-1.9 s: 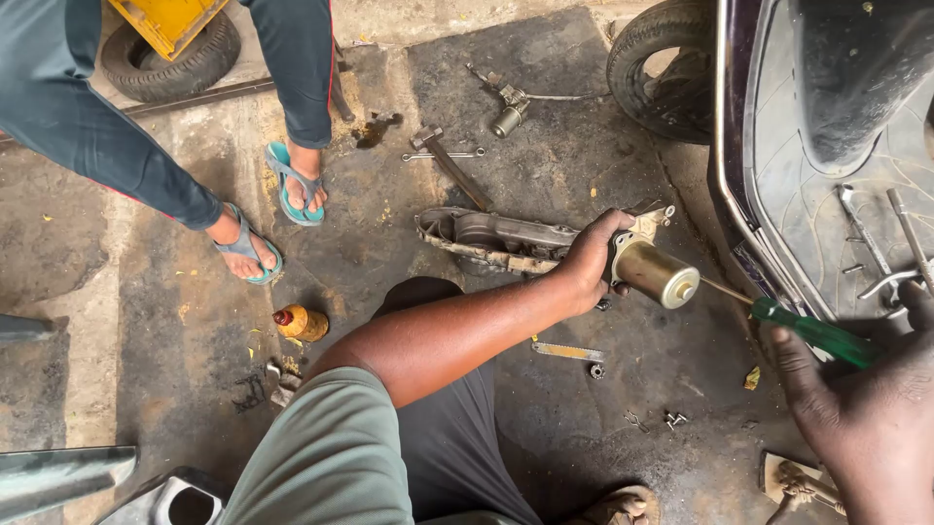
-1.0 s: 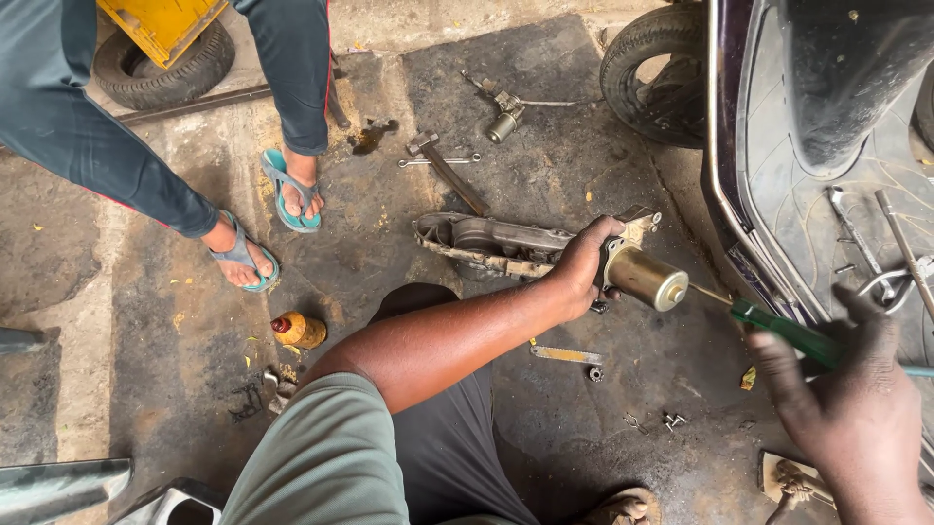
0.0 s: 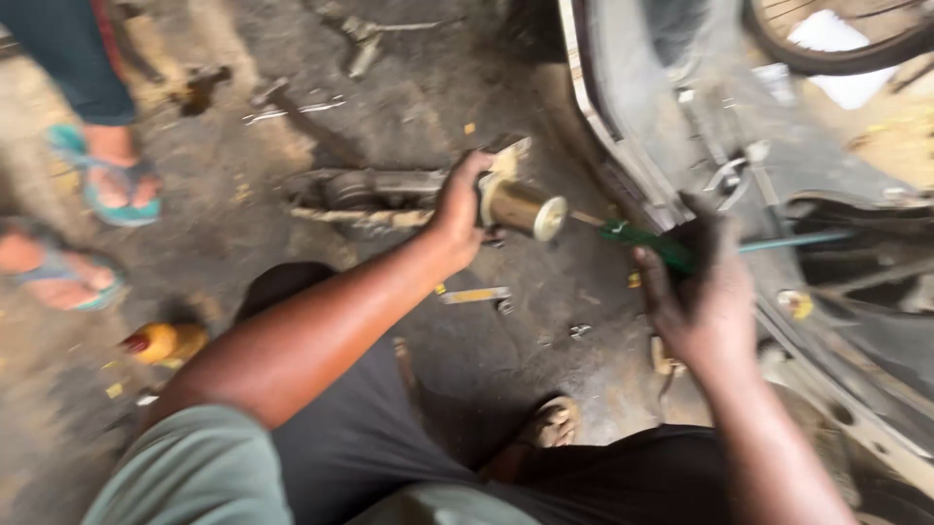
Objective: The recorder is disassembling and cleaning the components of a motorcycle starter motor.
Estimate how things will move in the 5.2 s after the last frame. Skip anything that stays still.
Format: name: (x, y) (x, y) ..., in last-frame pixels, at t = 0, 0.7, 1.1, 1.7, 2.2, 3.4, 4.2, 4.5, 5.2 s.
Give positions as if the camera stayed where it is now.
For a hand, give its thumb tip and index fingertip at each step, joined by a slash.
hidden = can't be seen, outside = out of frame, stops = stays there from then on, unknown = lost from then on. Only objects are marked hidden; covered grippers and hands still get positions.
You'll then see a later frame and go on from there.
green-handled screwdriver: (639, 242) (644, 264) (622, 260) (596, 348) (593, 338) hidden hidden (631, 305) (623, 305)
cylindrical metal motor casing: (525, 210) (529, 231) (553, 273) (545, 288) (545, 278) (549, 242) (579, 259) (582, 243) (586, 227)
cast metal starter motor end housing: (499, 168) (517, 192) (623, 197) (574, 227) (560, 215) (576, 183) (476, 131) (506, 266) (531, 306)
motor armature with copper windings: hidden hidden hidden hidden hidden hidden (541, 237) (543, 221) (554, 202)
left hand: (489, 156)/(505, 169) (498, 183)/(514, 194) (550, 209)/(562, 190) (552, 233)/(558, 216) (547, 221)/(547, 206) (533, 192)/(525, 172) (421, 92)/(460, 106) (523, 256)/(513, 262) (526, 254)/(515, 254)
right hand: (636, 252)/(685, 202) (647, 278)/(689, 239) (601, 251)/(603, 252) (570, 261)/(552, 281) (577, 271)/(566, 278) (540, 280)/(558, 225) (571, 292)/(568, 250) (575, 272)/(570, 232) (584, 255)/(574, 218)

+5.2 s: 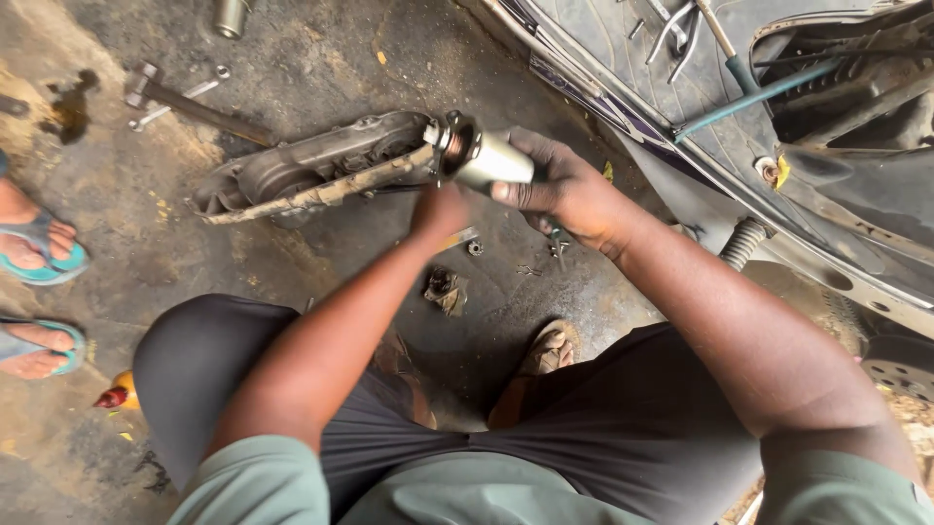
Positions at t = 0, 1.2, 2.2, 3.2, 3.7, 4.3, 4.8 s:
green-handled screwdriver: (555, 236) (584, 242) (580, 256) (584, 245) (624, 254) (534, 318) (534, 318)
cylindrical metal motor casing: (490, 159) hidden (530, 184) (507, 178) (509, 256) (485, 293) (506, 300)
motor armature with copper windings: (445, 140) hidden (468, 159) (465, 142) (420, 152) (380, 161) (410, 162)
small helical pinion gear: (474, 248) (474, 248) (474, 248) (474, 248) (474, 248) (474, 248) (470, 224)
left hand: (465, 190)/(454, 193) (436, 151)/(438, 154) (407, 84)/(411, 115) (458, 117)/(461, 126) unknown
right hand: (494, 194)/(478, 150) (513, 165)/(507, 173) (519, 197)/(506, 185) (522, 195)/(516, 188) (502, 279)/(514, 255) (476, 298)/(492, 281) (469, 239)/(464, 224)

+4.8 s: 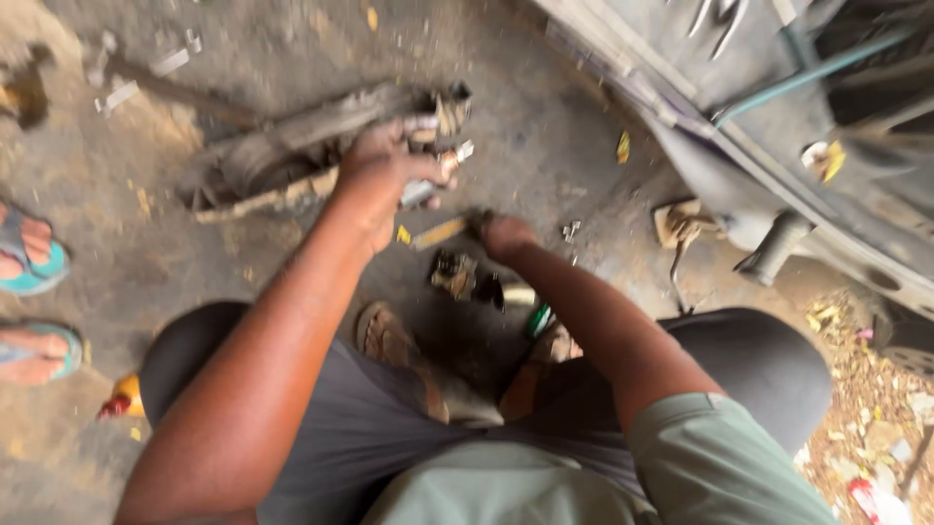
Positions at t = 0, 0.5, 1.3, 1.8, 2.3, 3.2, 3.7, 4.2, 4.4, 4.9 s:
motor armature with copper windings: (428, 178) (461, 188) (510, 254) (502, 265) (499, 288) (491, 280) (495, 280) (499, 287) (504, 277) (500, 216)
small helical pinion gear: (483, 225) (548, 192) (755, 435) (735, 487) outside (703, 493) (638, 392) (658, 405) (814, 486) (818, 521)
left hand: (444, 170)/(441, 130) (467, 192)/(458, 145) (531, 272)/(526, 206) (527, 283)/(523, 221) (521, 266)/(521, 227) (502, 210)/(526, 229) (501, 201)/(536, 221) (505, 210)/(535, 230) (517, 218)/(534, 238) (491, 202)/(505, 191)
right hand: (479, 236)/(474, 219) (533, 175)/(529, 130) (589, 270)/(588, 224) (573, 290)/(570, 246) (564, 311)/(562, 270) (550, 315)/(532, 263) (552, 324)/(573, 218) (561, 323)/(573, 248) (586, 272)/(601, 220) (559, 292)/(587, 254)

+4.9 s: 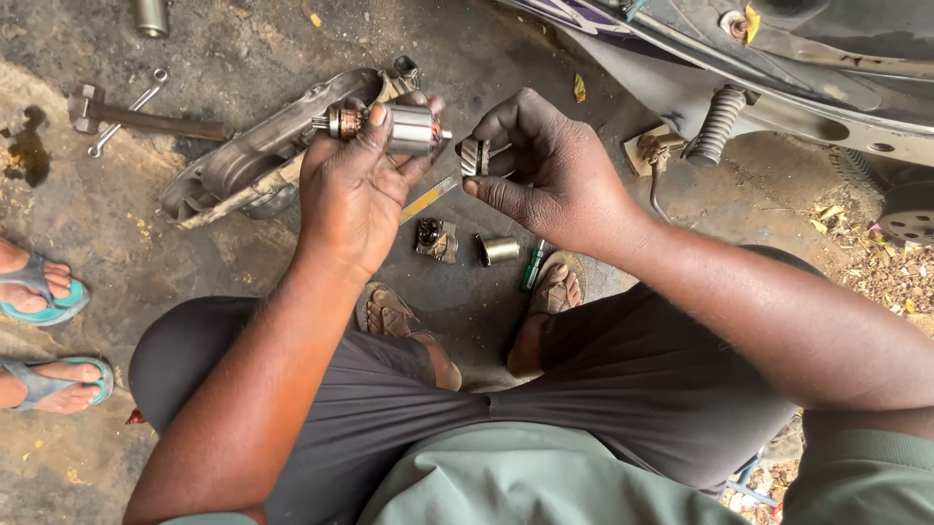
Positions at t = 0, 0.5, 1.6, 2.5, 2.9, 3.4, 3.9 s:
motor armature with copper windings: (394, 128) (431, 146) (435, 194) (348, 131) (316, 142) (323, 135) (311, 148)
small helical pinion gear: (473, 156) (493, 142) (450, 176) (340, 60) (317, 83) (326, 77) (306, 82)
left hand: (376, 113)/(395, 104) (430, 156)/(394, 127) (472, 209)/(439, 103) (353, 99)/(371, 74) (271, 49)/(351, 94) (286, 46)/(358, 82) (271, 69)/(326, 84)
right hand: (470, 189)/(485, 145) (491, 170)/(502, 122) (469, 224)/(462, 112) (491, 189)/(493, 159) (503, 212)/(500, 196) (451, 173)/(460, 178) (361, 71)/(361, 60)

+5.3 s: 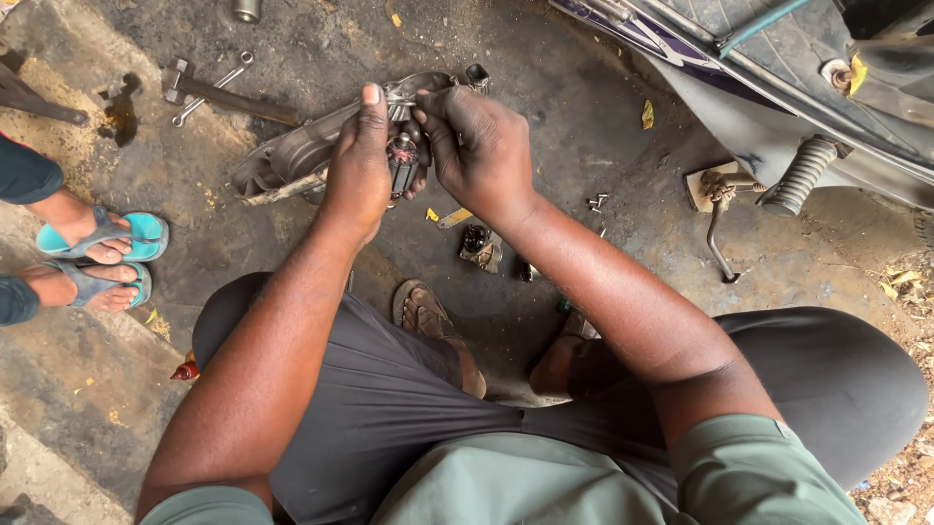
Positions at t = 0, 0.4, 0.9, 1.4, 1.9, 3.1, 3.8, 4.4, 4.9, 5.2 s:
cast metal starter motor end housing: (480, 248) (480, 248) (480, 248) (480, 248) (480, 248) (480, 248) (451, 232) (446, 185) (407, 114) (370, 154)
motor armature with copper windings: (403, 163) (403, 161) (409, 170) (398, 162) (395, 163) (376, 142) hidden hidden (420, 229) (420, 229)
small helical pinion gear: (400, 105) (400, 100) (407, 108) (392, 102) (393, 92) hidden hidden hidden (474, 102) (453, 110)
left hand: (364, 88)/(414, 129) (354, 80)/(413, 129) (373, 89)/(422, 137) (359, 83)/(411, 121) (358, 79)/(413, 115) (392, 112)/(383, 111) (409, 231)/(410, 220) (431, 160)/(421, 169) (367, 33)/(395, 42) (336, 69)/(373, 76)
right hand: (424, 109)/(424, 97) (434, 97)/(434, 82) (447, 114)/(433, 92) (412, 119)/(406, 84) (422, 114)/(429, 99) (462, 99)/(459, 105) (444, 236)/(474, 229) (442, 195)/(464, 182) (479, 41)/(484, 55) (404, 127)/(433, 130)

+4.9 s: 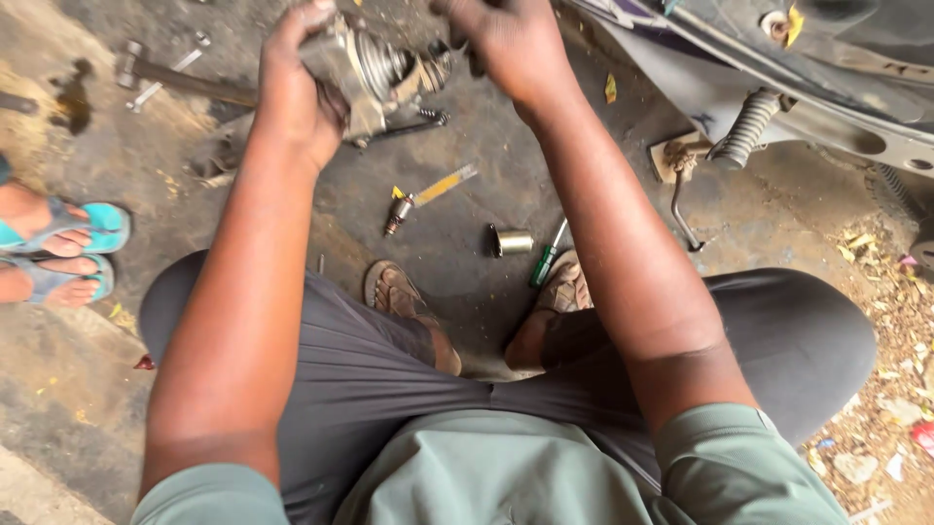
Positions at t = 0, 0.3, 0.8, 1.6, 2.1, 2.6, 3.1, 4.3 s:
cast metal starter motor end housing: (355, 76) (304, 120) (273, 116) (300, 76) (319, 83) (277, 74) (276, 89) (281, 85)
small helical pinion gear: (432, 67) (410, 77) (367, 95) hidden hidden hidden (355, 64) (334, 60)
left hand: outside/(344, 8) (278, 34)/(321, 42) (258, 33)/(301, 37) (238, 9)/(319, 20) (313, 47)/(359, 46) (279, 34)/(320, 24) (301, 48)/(329, 39) (281, 53)/(325, 43)
right hand: (430, 1)/(439, 17) (358, 95)/(390, 98) (361, 117)/(361, 76) (390, 55)/(387, 60) outside/(425, 31) (416, 1)/outside (338, 108)/(349, 40) (337, 95)/(349, 56)

